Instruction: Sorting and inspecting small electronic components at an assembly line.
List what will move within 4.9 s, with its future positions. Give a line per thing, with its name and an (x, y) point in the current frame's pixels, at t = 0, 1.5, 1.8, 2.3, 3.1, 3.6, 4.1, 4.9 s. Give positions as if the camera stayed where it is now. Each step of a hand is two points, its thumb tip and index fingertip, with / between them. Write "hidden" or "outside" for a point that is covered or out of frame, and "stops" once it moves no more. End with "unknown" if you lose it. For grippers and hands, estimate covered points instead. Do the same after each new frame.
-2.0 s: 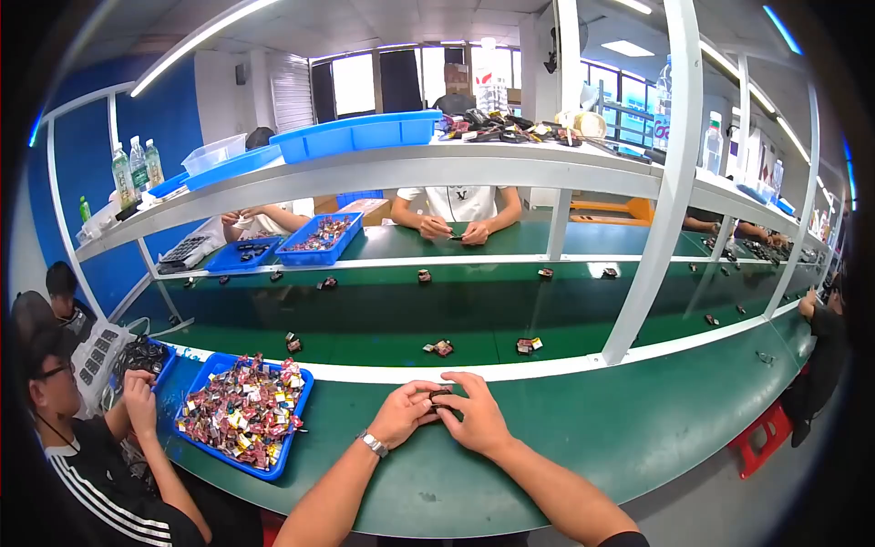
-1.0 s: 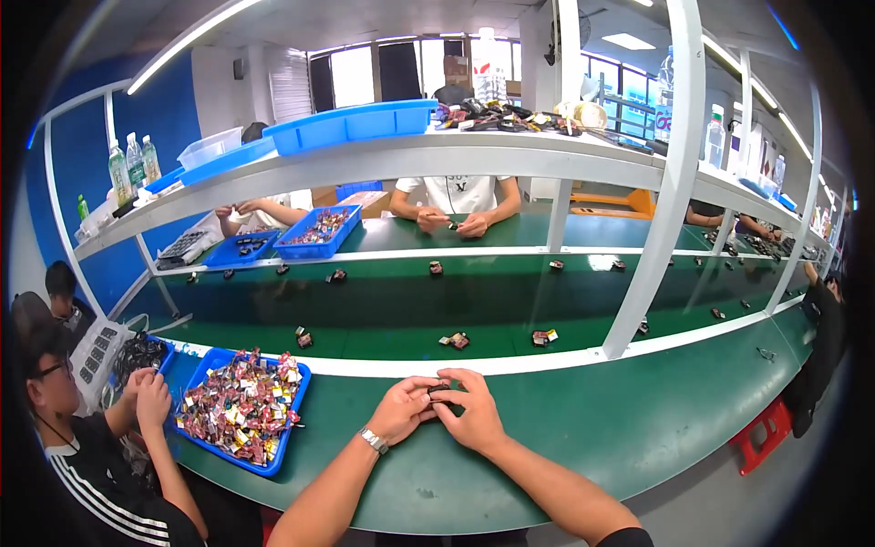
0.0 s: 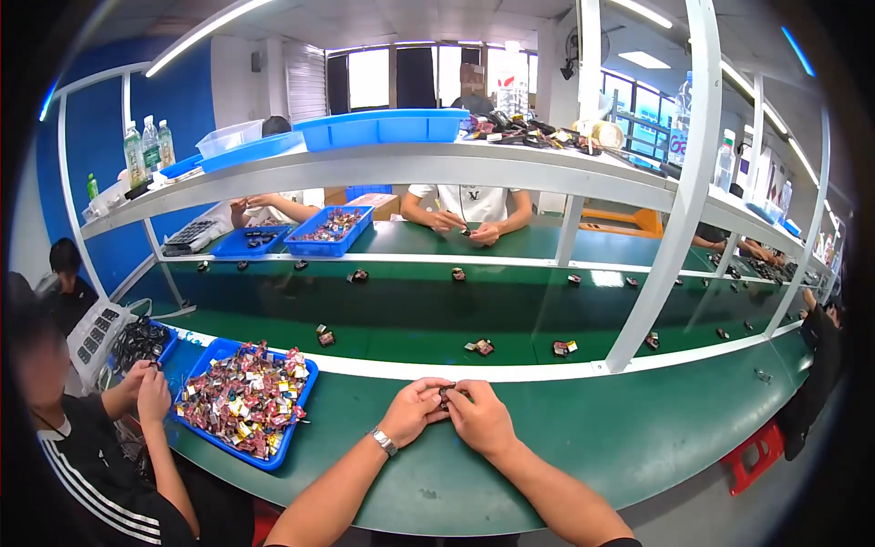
small black module with red circuit board: (446, 397) (439, 403) (452, 402) (464, 401) (478, 364) stops
small black module with red circuit board: (481, 347) (481, 347) (481, 347) (481, 347) (481, 347) (466, 420) (454, 414) (445, 414)
right hand: (453, 406)/(453, 396) (454, 400)/(453, 393) (452, 399)/(454, 388) (453, 396)/(455, 385) (536, 353)/(547, 338) (471, 416)/(465, 376) (459, 406)/(461, 386) (462, 404)/(459, 398)

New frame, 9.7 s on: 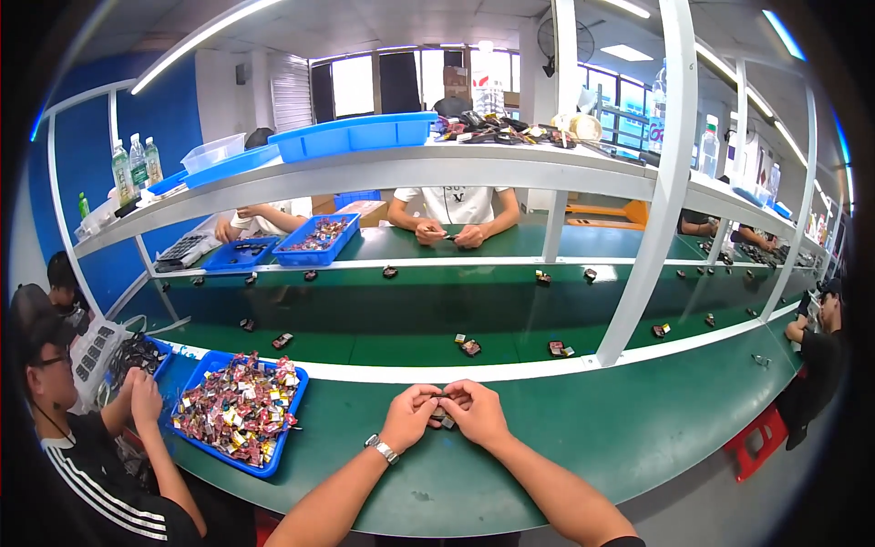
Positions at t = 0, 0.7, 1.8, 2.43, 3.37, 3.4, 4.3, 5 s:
small black module with red circuit board: (442, 409) (519, 343) (597, 332) stops
small black module with red circuit board: (469, 346) (469, 346) (418, 414) (427, 406) (432, 410) (432, 410) (433, 406) (440, 400)
right hand: (443, 400)/(447, 391) (522, 336)/(531, 333) (446, 420)/(437, 387) (447, 417)/(445, 409) (443, 417)/(442, 412) (443, 417)/(441, 412) (439, 407)/(432, 399) (437, 410)/(431, 402)

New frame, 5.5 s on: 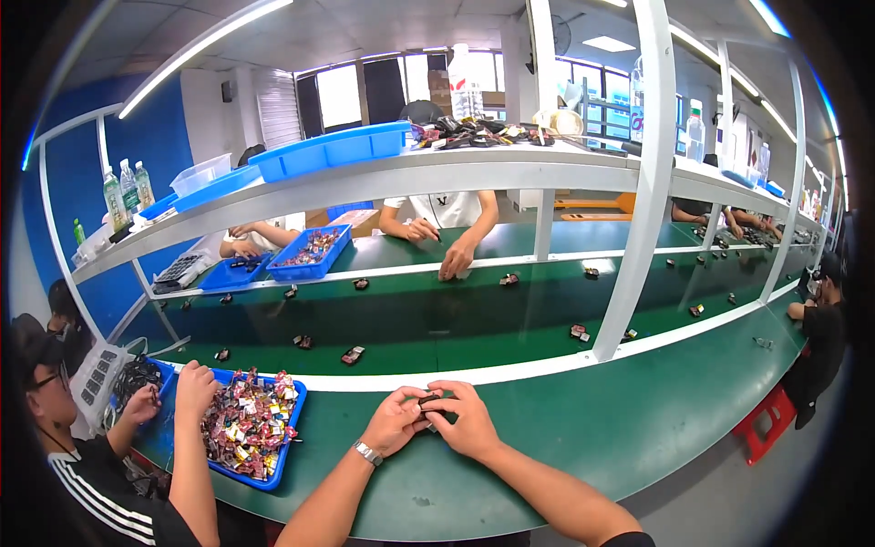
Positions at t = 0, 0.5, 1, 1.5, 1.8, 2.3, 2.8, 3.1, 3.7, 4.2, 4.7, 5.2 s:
small black module with red circuit board: (431, 405) (425, 402) (420, 405) (426, 404) (431, 409) (431, 412) (489, 365) (477, 343) (513, 346) stops
small black module with red circuit board: (353, 354) (353, 354) (353, 354) (353, 354) (353, 354) (353, 354) (353, 354) (353, 354) (321, 377) outside outside outside
left hand: (419, 407)/(421, 396) (419, 404)/(421, 393) (419, 405)/(424, 392) (422, 403)/(425, 393) (425, 403)/(427, 397) (426, 407)/(429, 395) (398, 386)/(399, 384) (399, 385)/(399, 384) (402, 385)/(404, 383) (362, 465)/(363, 464) (347, 487)/(350, 486) (433, 428)/(444, 416)
right hand: (431, 415)/(427, 406) (430, 415)/(426, 403) (433, 408)/(430, 399) (432, 406)/(431, 399) (435, 404)/(435, 394) (436, 403)/(436, 392) (501, 355)/(507, 352) (494, 337)/(497, 330) (428, 368)/(424, 344) (558, 454)/(569, 428) (550, 498)/(565, 471) (456, 445)/(461, 414)

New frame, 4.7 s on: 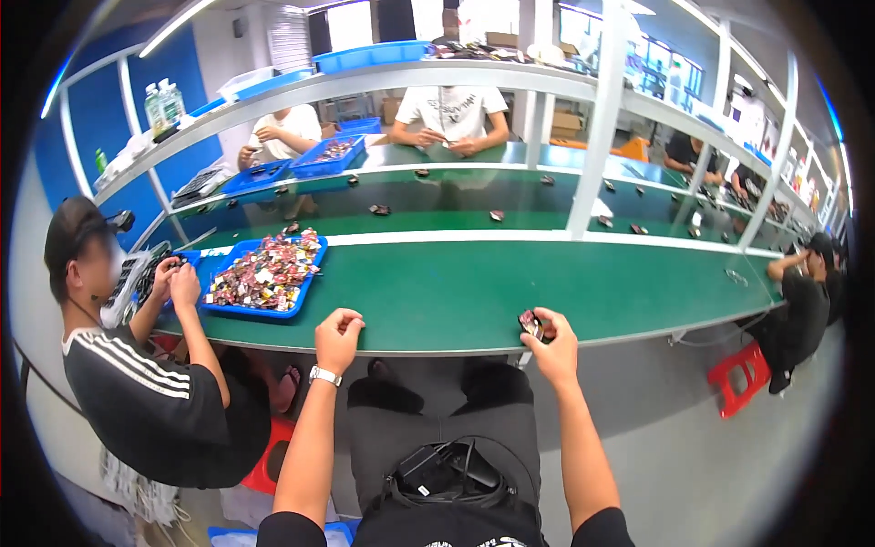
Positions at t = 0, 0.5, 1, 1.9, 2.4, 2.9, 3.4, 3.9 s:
small black module with red circuit board: (533, 324) (441, 234) (421, 212) (421, 225) stops
left hand: (356, 319)/(359, 319) (432, 261)/(441, 257) (420, 243)/(430, 237) (426, 257)/(432, 244) stops
right hand: (526, 337)/(538, 312) (450, 276)/(455, 248) (431, 248)/(434, 230) (433, 255)/(433, 252) (434, 258)/(433, 256) (430, 257)/(429, 250) stops

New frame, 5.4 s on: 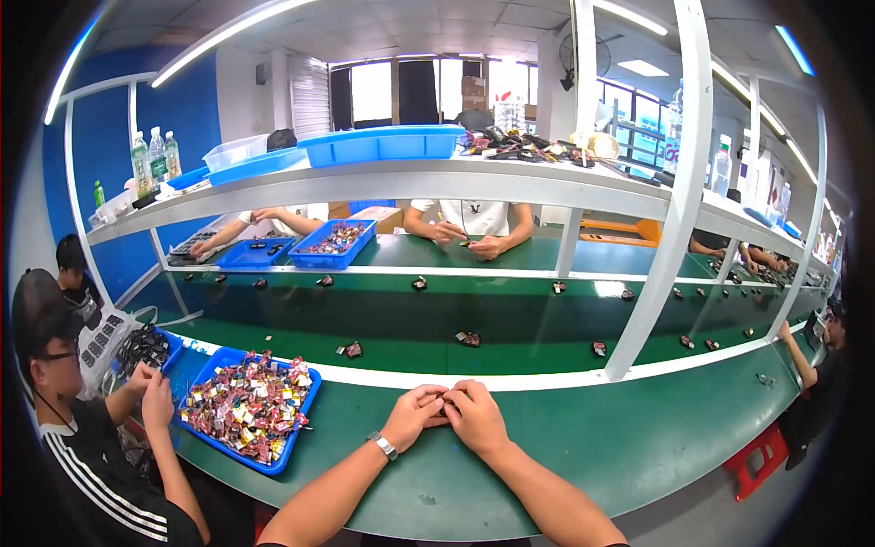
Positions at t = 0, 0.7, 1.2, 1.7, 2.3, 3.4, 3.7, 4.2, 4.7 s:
small black module with red circuit board: (446, 403) (448, 404) hidden hidden (544, 362) stops
small black module with red circuit board: (469, 339) (469, 339) (469, 339) (480, 325) (463, 382) (418, 407) (424, 412) (418, 418) (443, 415)
right hand: (447, 405)/(448, 397) (455, 396)/(456, 387) (514, 350)/(521, 338) (500, 346)/(510, 333) (481, 389)/(492, 359) (449, 420)/(447, 409) stops

